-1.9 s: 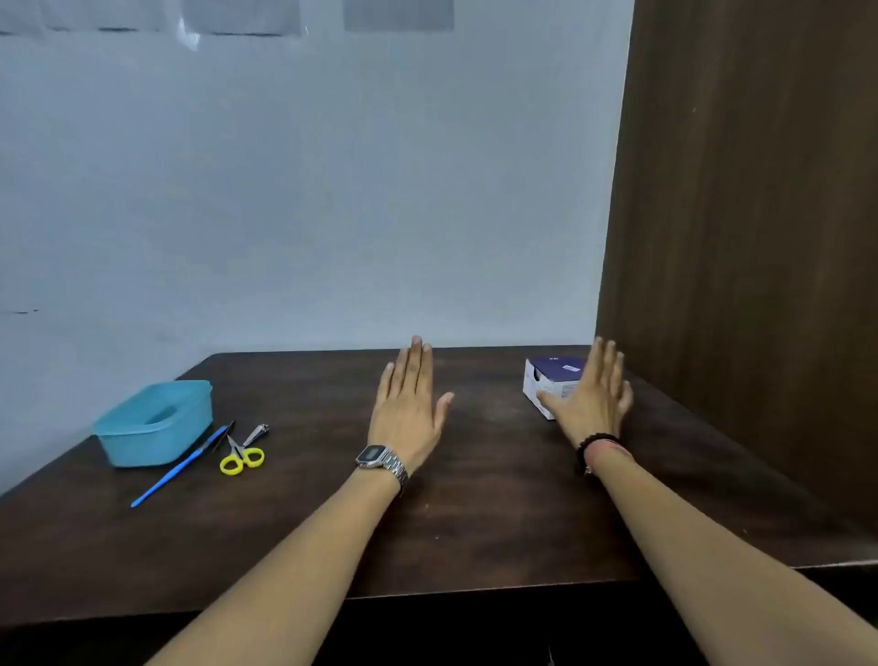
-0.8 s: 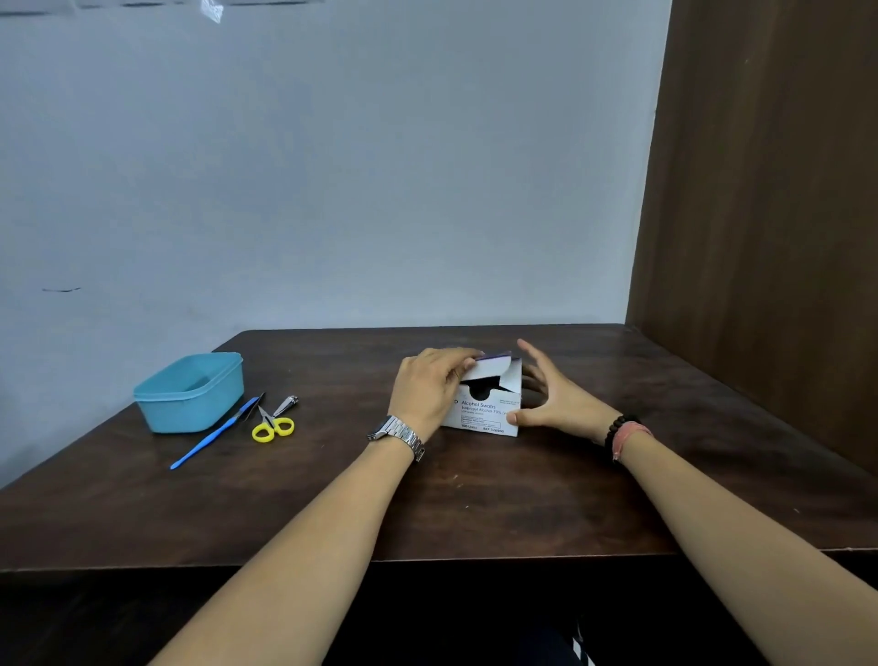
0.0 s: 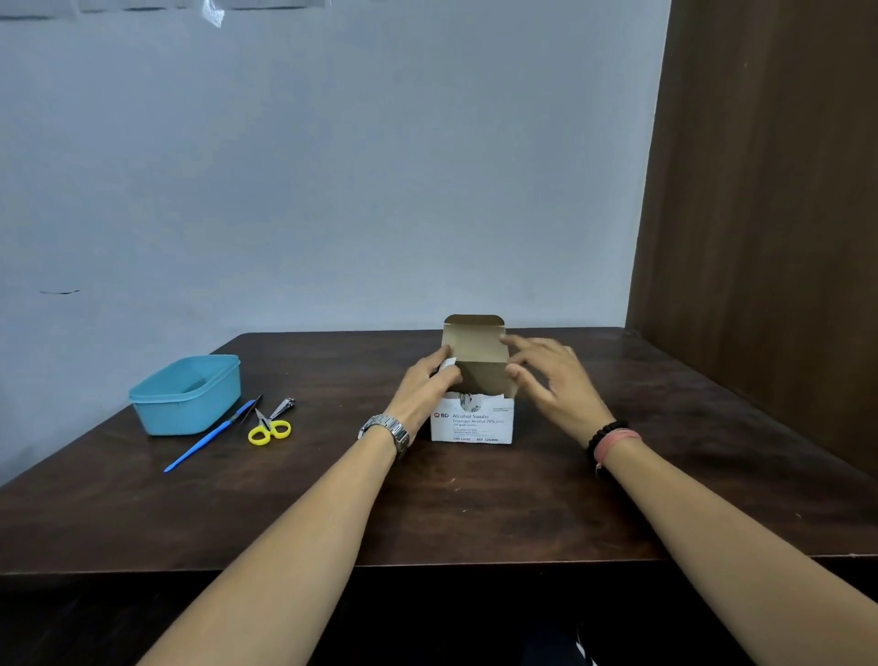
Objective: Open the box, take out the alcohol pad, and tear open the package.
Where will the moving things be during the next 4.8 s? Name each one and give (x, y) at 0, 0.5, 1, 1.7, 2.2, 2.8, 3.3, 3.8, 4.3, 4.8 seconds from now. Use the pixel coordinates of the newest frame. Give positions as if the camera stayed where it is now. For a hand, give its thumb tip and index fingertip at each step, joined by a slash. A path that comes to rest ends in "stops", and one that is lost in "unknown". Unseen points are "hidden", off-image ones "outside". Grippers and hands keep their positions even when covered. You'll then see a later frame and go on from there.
purple and white cardboard box: (473, 406) (472, 410) (474, 410) (475, 403) (475, 402) (481, 396) (480, 397) (481, 398) (598, 353) (601, 367)
white printed alcohol pad packet: hidden hidden (484, 396) (539, 380) (551, 369) (515, 355) (465, 359) (459, 358) (449, 356) (459, 370)
left hand: (466, 373)/(454, 348) (431, 357)/(448, 344) (444, 345)/(449, 346) (436, 363)/(423, 349) (425, 368)/(444, 351) (484, 375)/(479, 363) (470, 359)/(475, 355) (462, 354)/(470, 353) (448, 357)/(454, 357) (443, 361)/(455, 360)
right hand: (510, 365)/(507, 374) (489, 384)/(488, 381) (479, 399)/(480, 393) (543, 375)/(513, 370) (551, 365)/(542, 354) (513, 355)/(520, 352) (477, 402)/(481, 351) (497, 413)/(497, 366) (574, 364)/(626, 351) (497, 375)/(491, 375)

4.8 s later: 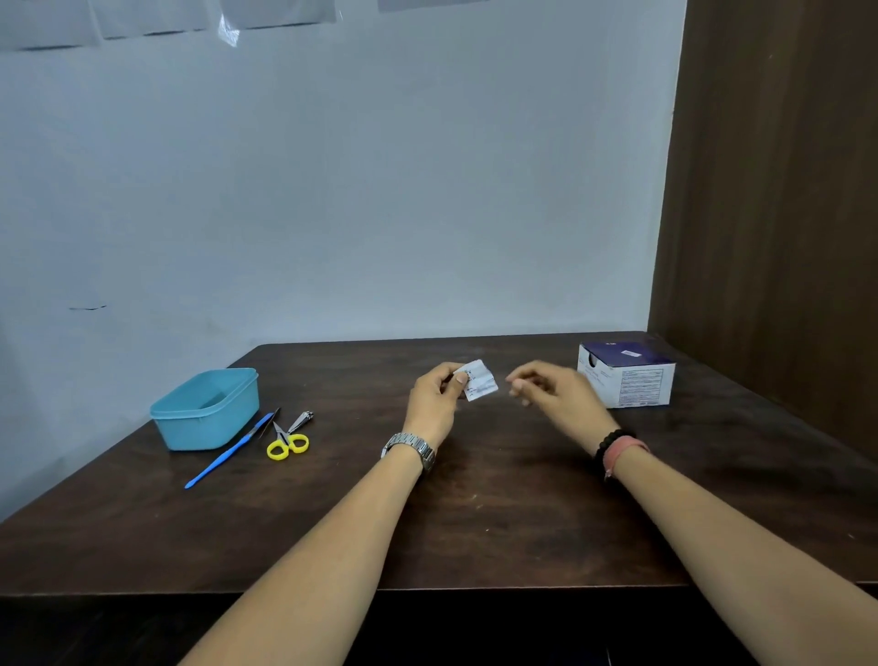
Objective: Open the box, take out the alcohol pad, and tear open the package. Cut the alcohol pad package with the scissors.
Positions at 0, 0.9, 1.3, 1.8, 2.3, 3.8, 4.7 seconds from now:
white printed alcohol pad packet: (477, 380) (488, 398) (494, 402) (496, 402) (479, 395) (352, 385) (352, 385)
small white alcohol pad: hidden hidden hidden hidden (514, 394) (496, 413) (462, 401)
small yellow-handled scissors: (285, 441) (285, 441) (285, 441) (285, 441) (285, 441) (285, 441) (408, 353)
left hand: (461, 371)/(473, 370) (479, 387)/(481, 380) (484, 391)/(485, 386) (488, 390)/(486, 385) (479, 392)/(467, 377) (274, 453)/(320, 434) (410, 349)/(407, 337)
right hand: (517, 385)/(511, 385) (499, 399)/(492, 391) (500, 398)/(494, 392) (501, 403)/(499, 397) (517, 391)/(523, 383) (505, 409)/(494, 412) (462, 397)/(463, 398)

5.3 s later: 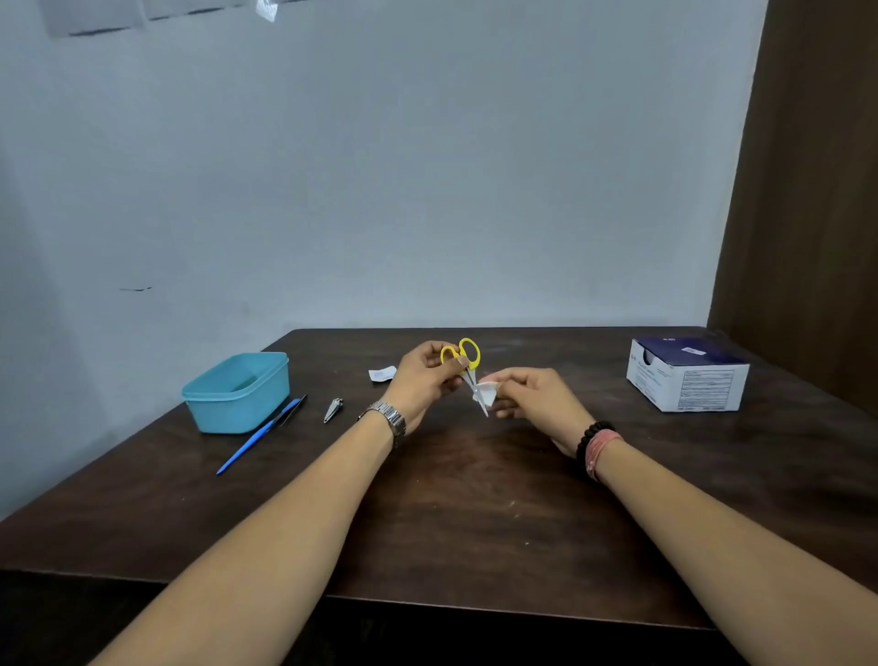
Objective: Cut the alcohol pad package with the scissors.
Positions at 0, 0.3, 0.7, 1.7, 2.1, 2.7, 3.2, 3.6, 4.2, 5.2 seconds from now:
small white alcohol pad: (486, 393) (483, 401) (487, 403) (490, 399) (497, 399) (508, 374) (510, 369) (506, 366) (532, 351) (518, 370)
small yellow-handled scissors: (466, 367) (473, 369) (465, 362) (474, 368) (455, 355) (488, 371) (490, 371) (494, 375) (503, 367) (504, 381)
left hand: (465, 361)/(459, 355) (475, 362)/(468, 348) (467, 353)/(467, 338) (476, 357)/(476, 338) (456, 349)/(449, 327) (486, 370)/(469, 358) (487, 366)/(473, 358) (493, 379)/(483, 365) (497, 378)/(496, 358) (501, 381)/(502, 360)
right hand: (499, 386)/(480, 387) (484, 399)/(483, 394) (485, 397)/(489, 385) (488, 393)/(498, 377) (495, 391)/(501, 377) (510, 379)/(514, 373) (510, 378)/(510, 371) (506, 372)/(501, 365) (526, 353)/(524, 361) (521, 374)/(524, 375)

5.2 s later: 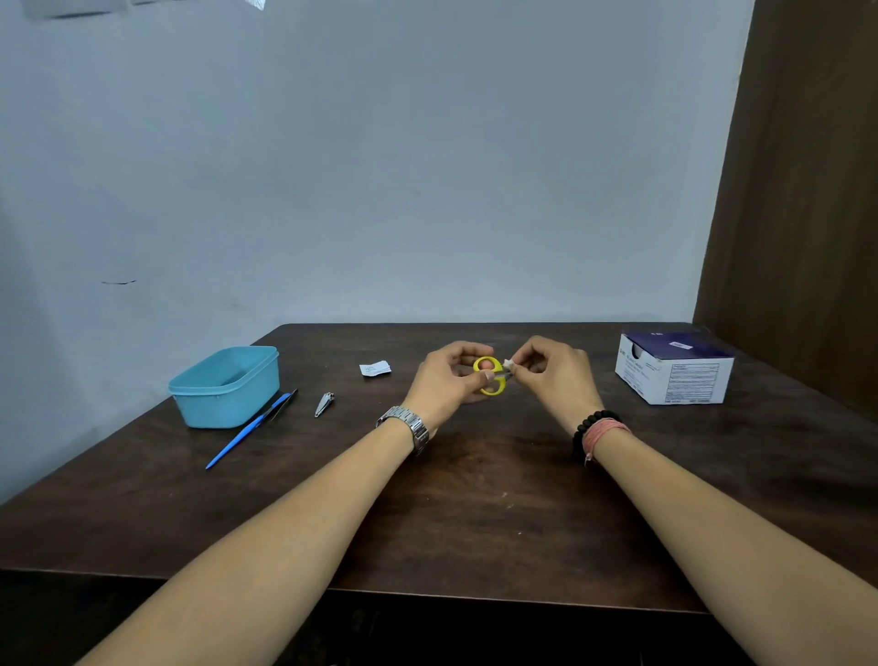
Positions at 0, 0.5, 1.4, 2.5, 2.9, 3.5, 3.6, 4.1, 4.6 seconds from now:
small white alcohol pad: (509, 364) hidden hidden (513, 367) (510, 370) (511, 375) (515, 370) (495, 381) (490, 364)
small yellow-handled scissors: (495, 375) (492, 377) (488, 376) (484, 365) (477, 363) (452, 356) (447, 354) (459, 361) (455, 355)
left hand: (492, 375)/(493, 354) (489, 370)/(490, 355) (481, 365)/(490, 353) (464, 352)/(478, 343) (455, 348)/(472, 339) (423, 341)/(443, 331) (418, 340)/(439, 331) (431, 343)/(454, 337) (427, 341)/(448, 332)
right hand: (512, 368)/(515, 369) (508, 379)/(505, 378) (493, 381)/(493, 379) (519, 369)/(517, 370) (516, 373)/(514, 372) (512, 372)/(510, 372) (516, 366)/(516, 365) (500, 378)/(494, 370) (500, 372)/(490, 356)

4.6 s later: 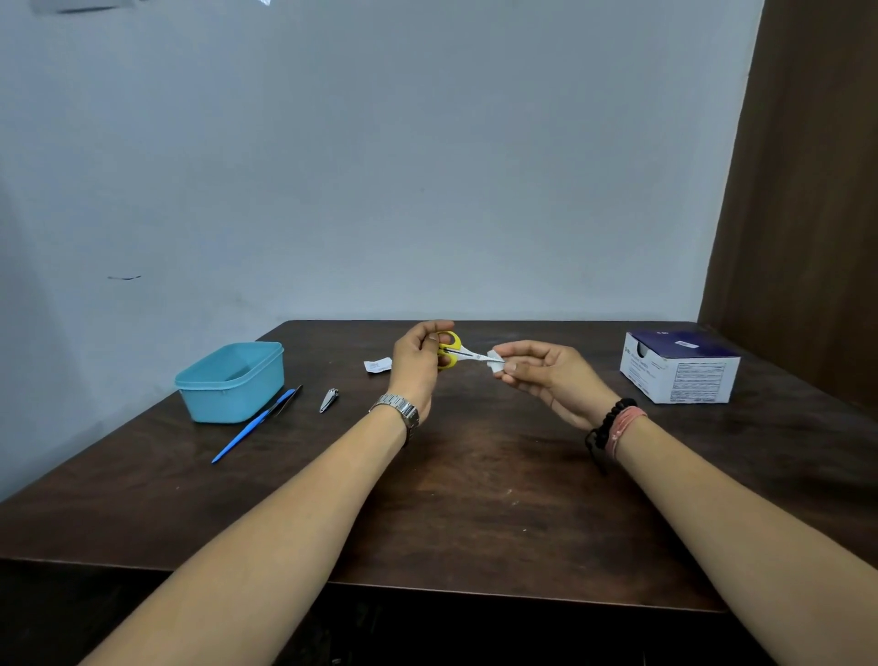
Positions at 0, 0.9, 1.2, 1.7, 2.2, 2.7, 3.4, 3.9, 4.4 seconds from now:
small white alcohol pad: (495, 361) (517, 350) (534, 345) (505, 359) (520, 350) (489, 359) (503, 358) (501, 354) (509, 351)
small yellow-handled scissors: (460, 352) (477, 347) (481, 358) (487, 365) (494, 371) (487, 367) (495, 356) stops
left hand: (432, 337)/(453, 328) (453, 335)/(467, 324) (465, 348)/(474, 339) (482, 363)/(483, 353) (492, 367)/(492, 356) (483, 353)/(484, 347) (495, 358)/(486, 336) (504, 363)/(507, 356) (501, 369)/(501, 357)
right hand: (505, 369)/(495, 353) (513, 354)/(511, 345) (528, 347)/(528, 343) (509, 357)/(512, 358) (517, 349)/(519, 350) (504, 364)/(489, 360) (508, 354)/(510, 347) (508, 355)/(511, 352) (514, 351)/(512, 346)

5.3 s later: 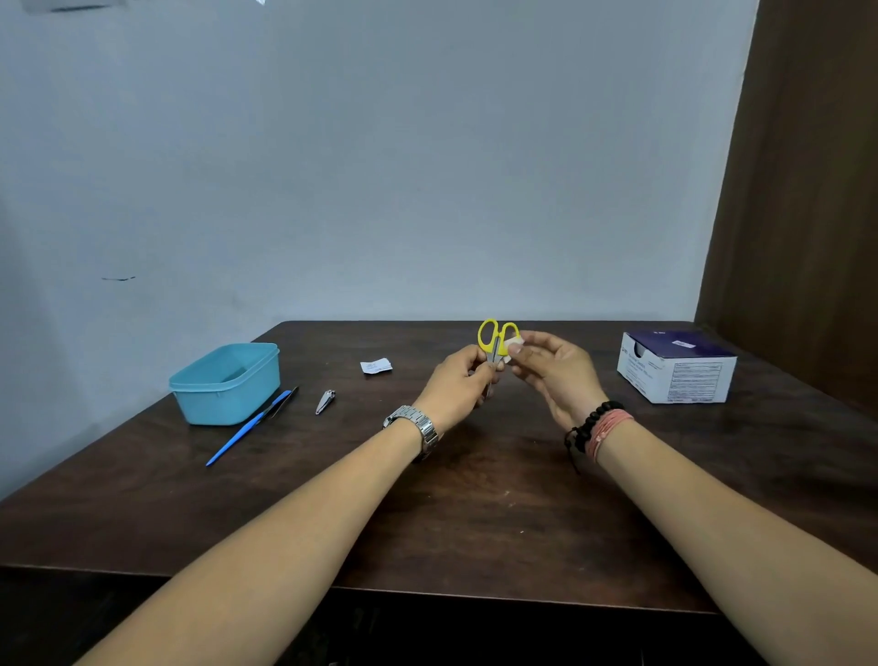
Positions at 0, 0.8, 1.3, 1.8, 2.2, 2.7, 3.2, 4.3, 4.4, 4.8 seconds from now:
small white alcohol pad: (512, 347) (510, 348) (520, 343) (506, 356) (495, 367) (500, 361) (508, 359) (494, 361) (498, 360) (494, 370)
small yellow-handled scissors: (497, 349) (484, 346) (498, 351) (502, 359) (500, 361) (497, 363) (503, 367) (503, 374) (499, 367) (495, 363)
left hand: (489, 364)/(494, 373) (478, 361)/(481, 372) (491, 366)/(485, 378) (498, 375)/(493, 388) stops
right hand: (509, 347)/(516, 338) (510, 348)/(512, 343) (520, 342)/(526, 339) (508, 364)/(508, 359) (501, 371)/(496, 368) (500, 366)/(498, 364) (510, 362)/(506, 361) (504, 373)/(501, 371) (508, 366)/(506, 365) (499, 373)/(497, 372)

